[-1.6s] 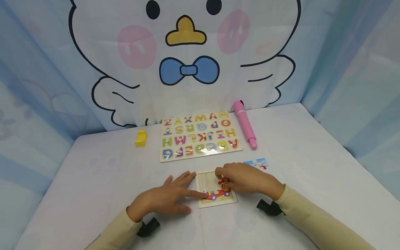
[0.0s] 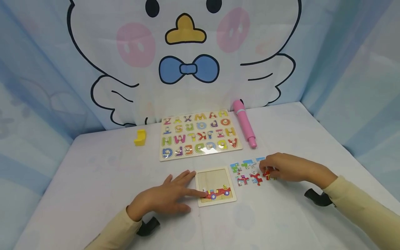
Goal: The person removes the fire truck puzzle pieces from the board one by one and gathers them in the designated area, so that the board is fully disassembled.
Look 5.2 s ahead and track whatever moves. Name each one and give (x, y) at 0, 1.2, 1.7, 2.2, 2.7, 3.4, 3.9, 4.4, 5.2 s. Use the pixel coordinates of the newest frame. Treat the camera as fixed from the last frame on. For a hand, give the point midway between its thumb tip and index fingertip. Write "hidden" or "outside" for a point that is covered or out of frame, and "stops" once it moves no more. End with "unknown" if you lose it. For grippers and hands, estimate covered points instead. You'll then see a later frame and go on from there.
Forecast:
jigsaw piece with truck front bumper: (204, 197) (204, 197) (204, 197) (204, 197) hidden hidden (204, 195) (204, 194) (229, 183)
right hand: (265, 176) (263, 177) (253, 174) (209, 185) (206, 193) (206, 194) (205, 193) (204, 193) (229, 178)

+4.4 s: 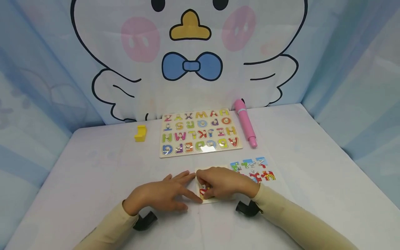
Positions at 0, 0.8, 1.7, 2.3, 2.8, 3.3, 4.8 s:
jigsaw piece with truck front bumper: (204, 192) (229, 182) (249, 196) (248, 196) (248, 195) (248, 196) hidden
right hand: (204, 191) (229, 176) (247, 189) (245, 189) (245, 188) (244, 188) (205, 188)

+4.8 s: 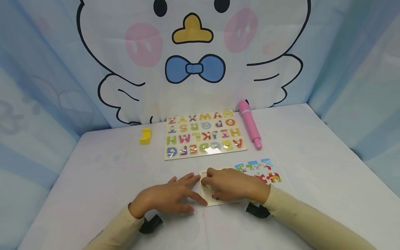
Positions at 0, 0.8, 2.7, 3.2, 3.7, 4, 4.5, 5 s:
red jigsaw piece with blue front wheel: hidden hidden (218, 197) (225, 185) (262, 186) (266, 195) stops
right hand: (209, 190) (208, 189) (222, 195) (228, 187) (265, 186) (271, 193) (268, 192) (267, 192)

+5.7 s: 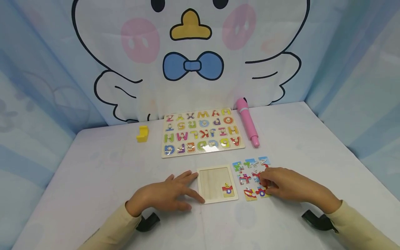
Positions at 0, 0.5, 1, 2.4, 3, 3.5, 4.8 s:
jigsaw corner piece with blue rear wheel: (228, 191) (228, 191) hidden hidden hidden hidden (231, 182)
right hand: (264, 191) (245, 182) (219, 186) (225, 192) (225, 192) (225, 191) (229, 183)

